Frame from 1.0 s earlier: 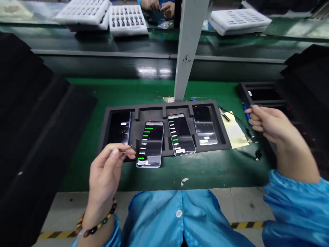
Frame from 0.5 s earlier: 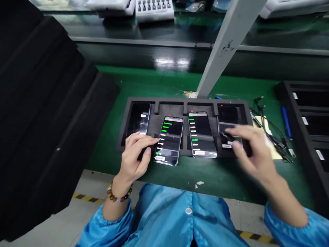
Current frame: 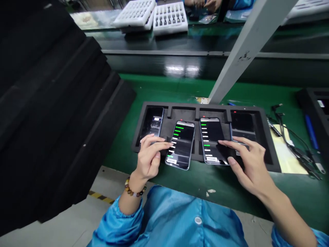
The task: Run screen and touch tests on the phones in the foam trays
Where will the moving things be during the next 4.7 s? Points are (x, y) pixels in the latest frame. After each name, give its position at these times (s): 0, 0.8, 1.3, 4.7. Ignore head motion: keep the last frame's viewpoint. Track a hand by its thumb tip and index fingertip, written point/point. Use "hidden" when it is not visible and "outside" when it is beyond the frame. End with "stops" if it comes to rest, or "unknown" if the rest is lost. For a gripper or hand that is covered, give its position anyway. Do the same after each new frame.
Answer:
black foam tray: (198, 135) (198, 135) (198, 135) outside
smartphone: (153, 123) (153, 123) (153, 123) outside
smartphone: (180, 144) (180, 144) (180, 144) outside
smartphone: (213, 141) (213, 141) (213, 140) outside
smartphone: (243, 130) (243, 130) (243, 130) outside
left hand: (159, 153)/(170, 147) (151, 146)/(159, 139) (175, 165)/(175, 142) outside
right hand: (230, 158)/(224, 143) (235, 157)/(233, 141) (215, 163)/(228, 139) unknown

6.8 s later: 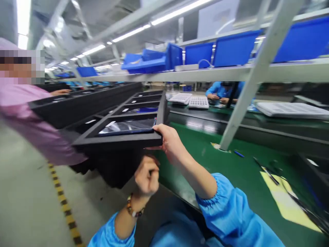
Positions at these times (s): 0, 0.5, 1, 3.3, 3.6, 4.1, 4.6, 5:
black foam tray: (131, 120) (200, 139) (208, 174) (208, 166) stops
smartphone: (148, 94) (199, 117) (187, 152) (186, 150) (186, 150) (186, 150) (182, 156) (178, 159)
smartphone: (144, 100) (186, 125) (195, 169) (198, 163) (198, 165) (193, 176) stops
smartphone: (139, 110) (202, 142) (216, 185) (217, 173) (219, 177) (221, 189) stops
smartphone: (127, 126) (238, 171) (251, 186) (244, 181) (244, 181) (244, 181) (247, 188) (248, 190)
right hand: (154, 125)/(155, 130) (298, 162)/(262, 158) (266, 180)/(264, 177) (217, 174)/(225, 163) (221, 172)/(227, 161) (219, 186)/(226, 169) (240, 192)/(261, 185) (239, 192)/(262, 188)

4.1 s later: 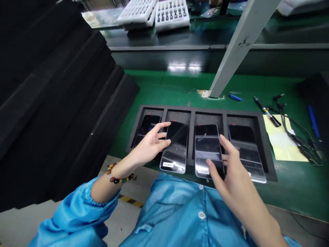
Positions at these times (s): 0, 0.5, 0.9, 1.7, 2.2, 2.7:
smartphone: (147, 130) (149, 134) (148, 137) (144, 138) stops
left hand: (174, 140)/(171, 123) (154, 133)/(153, 120) (154, 132)/(154, 120) (178, 139)/(179, 125) (185, 138)/(185, 129) (185, 138)/(182, 126)
right hand: (207, 162)/(218, 135) (234, 158)/(259, 137) (232, 156)/(258, 138) (199, 160)/(215, 139) (199, 152)/(215, 138) (219, 158)/(230, 140)

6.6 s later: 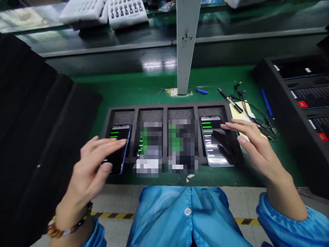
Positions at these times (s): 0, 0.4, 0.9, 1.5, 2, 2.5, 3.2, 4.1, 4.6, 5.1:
short black adapter cable: hidden hidden hidden (254, 116) (281, 76) (306, 218) (233, 177) (239, 178) stops
short black adapter cable: hidden hidden hidden hidden (267, 123) (267, 123) (267, 123) (267, 123) (272, 117) (240, 226)
left hand: (111, 160)/(124, 144) (140, 156)/(149, 142) (168, 161)/(177, 148) (164, 152)/(175, 138) (186, 158)/(197, 151) (207, 164)/(221, 159) (223, 128)/(214, 116) (222, 148)/(215, 116) (190, 144)/(190, 122) (182, 147)/(185, 119)
right hand: (238, 139)/(225, 126) (232, 142)/(220, 131) (268, 120)/(258, 113) (239, 91)/(244, 96) (278, 77)/(269, 82) (300, 219)/(289, 206) (231, 178)/(224, 174) (267, 120)/(265, 123) (260, 90)/(262, 96) (250, 242)/(239, 218)

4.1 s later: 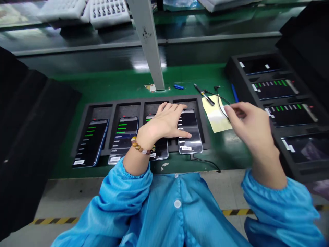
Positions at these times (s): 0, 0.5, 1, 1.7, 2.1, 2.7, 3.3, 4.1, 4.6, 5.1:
short black adapter cable: (221, 105) (234, 108) (179, 191) (159, 169) (161, 169) (168, 169) stops
left hand: (191, 137)/(187, 109) (157, 133)/(159, 113) (153, 138)/(158, 112) (151, 137)/(160, 114) (152, 142)/(160, 117) (151, 141)/(159, 115) (164, 153)/(172, 124) (153, 131)/(160, 114) (154, 144)/(162, 118) (159, 140)/(165, 117)
right hand: (226, 109)/(226, 112) (225, 85)/(228, 90) (194, 207)/(184, 187) (162, 173)/(160, 170) (162, 169)/(160, 166) (215, 116)/(217, 112) (213, 131)/(213, 127) (215, 138)/(215, 133) (215, 143)/(215, 136) (216, 143)/(216, 137)

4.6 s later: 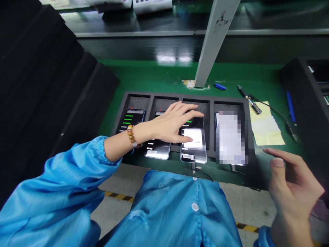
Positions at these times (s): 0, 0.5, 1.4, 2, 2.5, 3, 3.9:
short black adapter cable: (278, 112) (278, 112) (278, 112) (274, 104) (242, 141) (188, 206) (158, 167)
left hand: (192, 145)/(204, 118) (198, 141)/(207, 117) (193, 140)/(202, 116) (191, 142)/(202, 117) (164, 128)/(170, 108) (160, 135)/(169, 112) (156, 147)/(169, 115)
right hand: (269, 159)/(268, 151) (270, 159)/(268, 151) (270, 159)/(268, 151) (271, 109)/(267, 107) unknown

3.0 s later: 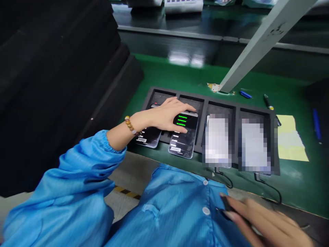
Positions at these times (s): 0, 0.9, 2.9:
smartphone: (151, 130) (151, 130) (153, 123)
short black adapter cable: (229, 206) (183, 164) (184, 166)
left hand: (187, 133)/(196, 112) (183, 144)/(197, 115) (127, 115)/(140, 110)
right hand: (223, 208)/(212, 195) (182, 167)/(180, 165) unknown

